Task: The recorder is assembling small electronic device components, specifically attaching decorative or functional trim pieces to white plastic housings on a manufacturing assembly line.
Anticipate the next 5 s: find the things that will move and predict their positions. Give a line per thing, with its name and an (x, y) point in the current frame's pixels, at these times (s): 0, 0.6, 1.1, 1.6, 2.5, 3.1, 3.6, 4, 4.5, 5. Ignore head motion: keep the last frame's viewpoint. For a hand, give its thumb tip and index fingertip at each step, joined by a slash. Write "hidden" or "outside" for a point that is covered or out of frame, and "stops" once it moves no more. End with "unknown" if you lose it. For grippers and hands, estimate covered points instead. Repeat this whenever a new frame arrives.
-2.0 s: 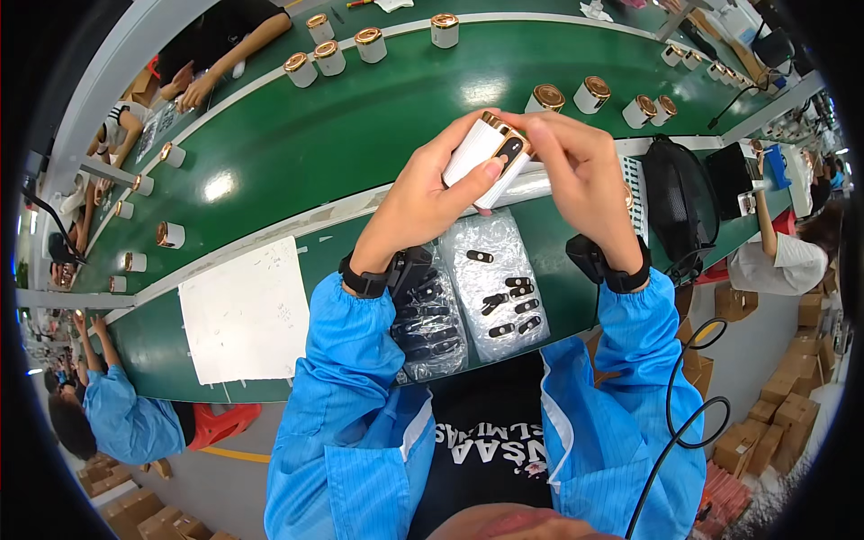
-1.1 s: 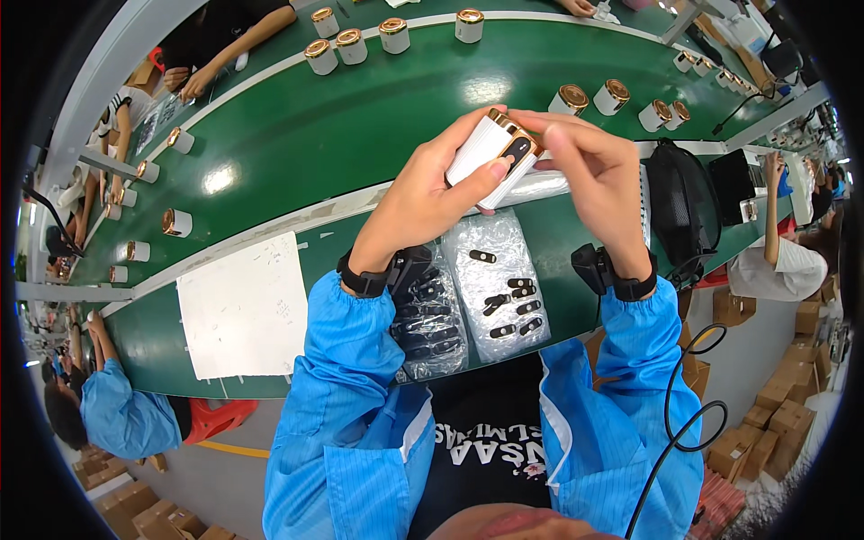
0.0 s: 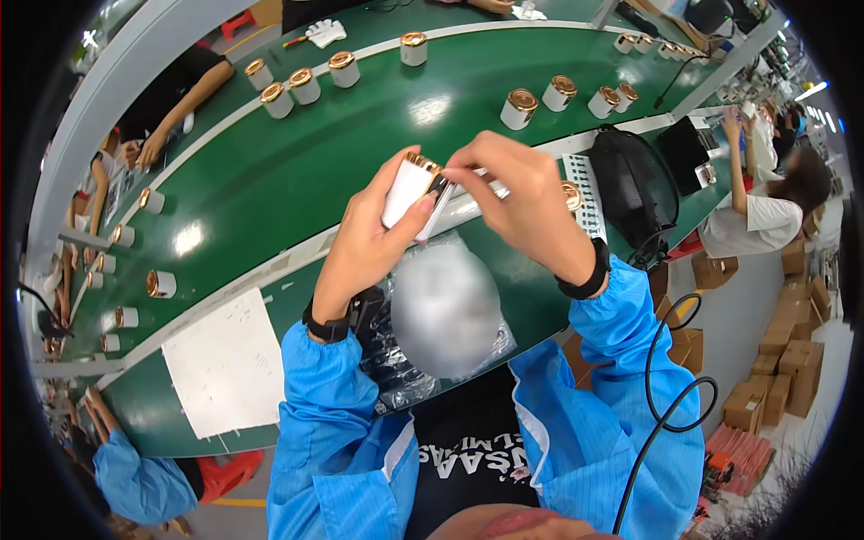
white housing with gold cap: (416, 194) (409, 197) (395, 193) (390, 196) (353, 178) (371, 198) (384, 206) stops
white housing with gold cap: (559, 93) (559, 93) (573, 95) (578, 89) (488, 207) (521, 218) stops
left hand: (433, 199)/(418, 153) (419, 197)/(411, 162) (401, 195)/(397, 153) (391, 192)/(394, 155) (337, 168)/(354, 122) (374, 210)/(357, 120) (414, 233)/(381, 126) (421, 234)/(389, 128) (414, 215)/(381, 130) (418, 231)/(374, 126)
right hand: (456, 169)/(459, 164) (566, 58)/(567, 66) (567, 93)/(572, 73) (568, 86)/(588, 79) (473, 202)/(492, 184) (492, 218)/(496, 189) (441, 192)/(441, 173) (452, 181)/(451, 172) (460, 174)/(455, 159) (464, 186)/(450, 170)

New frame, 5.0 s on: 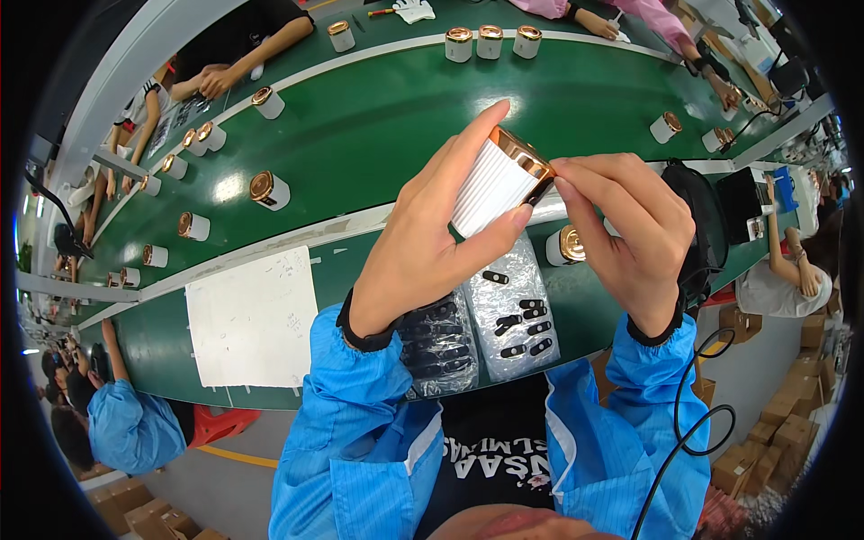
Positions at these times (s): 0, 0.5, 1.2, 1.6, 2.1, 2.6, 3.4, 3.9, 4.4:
left hand: (523, 215)/(500, 105) (522, 216)/(503, 112) (524, 215)/(503, 113) (527, 215)/(497, 114) (525, 211)/(490, 115) (524, 206)/(499, 123) (528, 216)/(495, 100) stops
right hand: (572, 184)/(568, 165) (570, 181)/(567, 163) (572, 179)/(568, 164) (570, 183)/(569, 168) (569, 175)/(568, 164) (587, 163)/(597, 171) (546, 168)/(533, 130) (543, 186)/(531, 135) (553, 183)/(534, 131)

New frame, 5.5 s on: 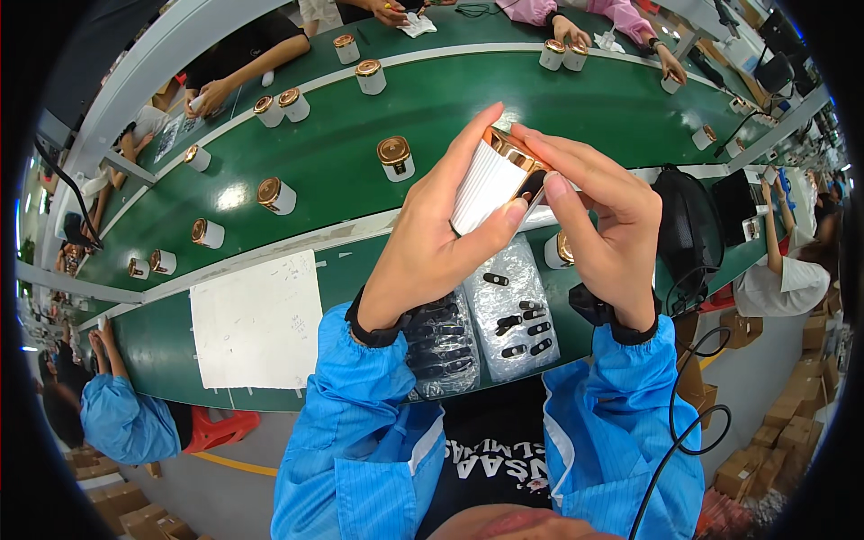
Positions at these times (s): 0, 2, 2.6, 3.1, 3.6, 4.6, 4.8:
left hand: (526, 209)/(493, 109) (520, 209)/(496, 116) (522, 202)/(502, 119) (525, 201)/(507, 123) (524, 203)/(512, 127) unknown
right hand: (554, 178)/(527, 138) (560, 172)/(531, 145) (548, 160)/(537, 139) (553, 164)/(539, 150) (584, 155)/(579, 139) (553, 182)/(542, 149) (550, 181)/(540, 148)

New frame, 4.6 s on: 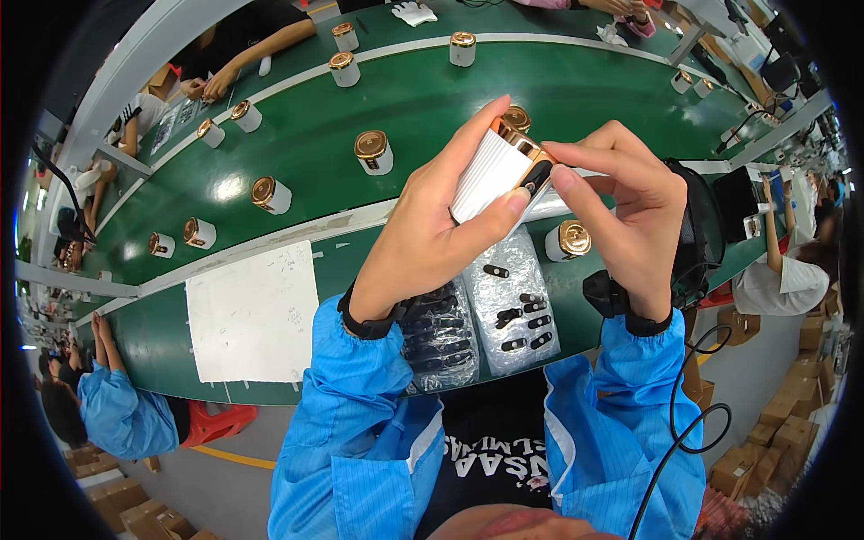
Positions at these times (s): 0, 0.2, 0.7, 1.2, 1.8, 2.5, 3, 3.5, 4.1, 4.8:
white housing with gold cap: (501, 175) (498, 177) (500, 174) (498, 179) (502, 178) (495, 171) (510, 168) (501, 170) (527, 222) (533, 116)
right hand: (557, 177)/(546, 142) (554, 176)/(544, 141) (567, 163)/(554, 143) (562, 160)/(564, 152) (574, 150)/(570, 139) (547, 149)/(523, 121) (555, 159)/(535, 117) (590, 146)/(561, 124) (538, 223)/(517, 183) (535, 118)/(519, 88)

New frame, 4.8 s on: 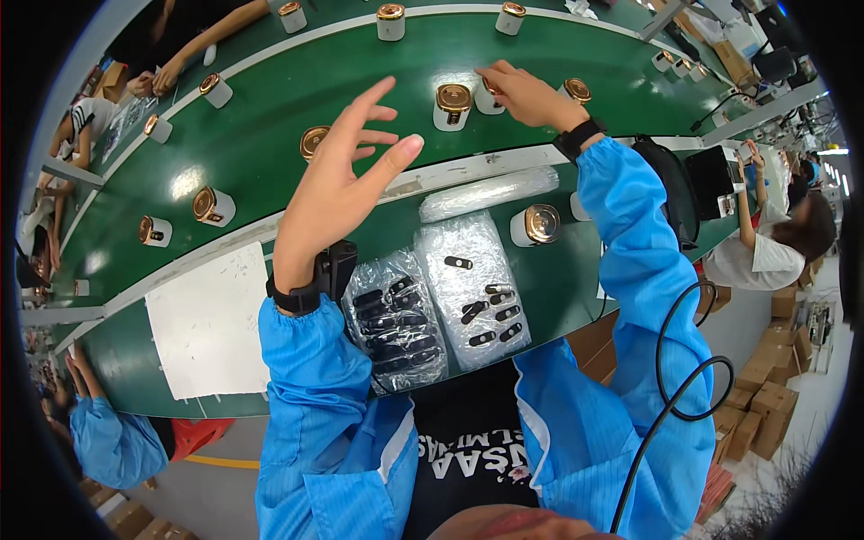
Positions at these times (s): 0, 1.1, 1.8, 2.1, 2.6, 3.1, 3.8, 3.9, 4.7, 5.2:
white housing with gold cap: (490, 94) (556, 124) stops
white housing with gold cap: (574, 93) (582, 250) (569, 257) stops
white housing with gold cap: (452, 107) (460, 124) (378, 229) stops
white housing with gold cap: (316, 144) (316, 144) (316, 144) (373, 136) (372, 164) (443, 238) (405, 278) (405, 284) (397, 246) (436, 115)
black oval trim piece: (458, 262) hidden (450, 260) (454, 260) (488, 231) (523, 246) (434, 244) (438, 241) (444, 185) hidden
left hand: (413, 146)/(382, 87) (461, 125)/(459, 98) (362, 173)/(343, 133) (380, 143)/(380, 109) (328, 102)/(397, 109) (390, 137)/(466, 141) (387, 139)/(454, 136) (398, 142)/(452, 137) (445, 199)/(429, 107) (333, 161)/(314, 111)
right hand: (492, 94)/(474, 63) (574, 241)/(582, 221) (457, 263)/(456, 255) (463, 261)/(460, 247) (493, 221)/(478, 204) (528, 228)/(522, 204) (463, 217)/(449, 186) (467, 214)/(453, 181) (457, 163)/(428, 120) (440, 95)/(427, 67)

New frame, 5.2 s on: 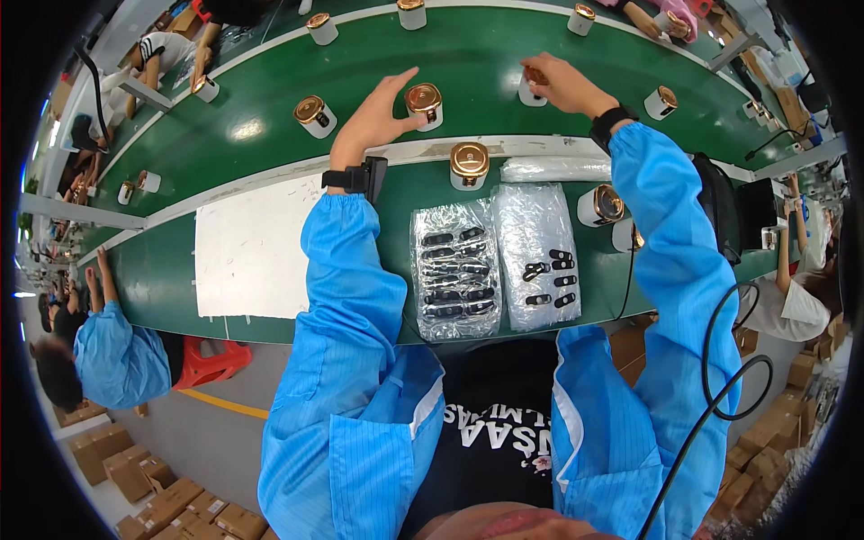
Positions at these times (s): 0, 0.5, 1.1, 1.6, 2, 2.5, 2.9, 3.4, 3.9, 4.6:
white housing with gold cap: (535, 85) (592, 83) (592, 83) (592, 83) (592, 83) (592, 83) (592, 83) (592, 83) (592, 83) hidden
white housing with gold cap: (424, 105) (437, 92) (500, 112) (542, 134) (540, 132) (542, 133) (548, 149) (518, 100) (550, 76) hidden
white housing with gold cap: (315, 116) (315, 116) (315, 116) (315, 116) (315, 116) (315, 116) (315, 116) (315, 116) (424, 93) hidden
black oval trim piece: (536, 267) (535, 272) (535, 263) (597, 148) (578, 135) (560, 131) (560, 147) (533, 105) hidden hidden
left hand: (429, 110)/(419, 63) (444, 92)/(439, 68) (491, 65)/(520, 67) (517, 73)/(574, 87) (530, 81)/(577, 89) (542, 86)/(577, 86) (547, 103)/(564, 75) (522, 109)/(513, 48) (427, 100)/(415, 72) (391, 12)/(471, 25)
right hand: (533, 76)/(525, 50) (541, 279)/(539, 267) (544, 267)/(539, 254) (612, 135)/(606, 112) (592, 125)/(585, 102) (574, 125)/(570, 100) (570, 127)/(553, 86) (537, 81)/(522, 55) (540, 71)/(535, 54) (542, 301)/(544, 291)

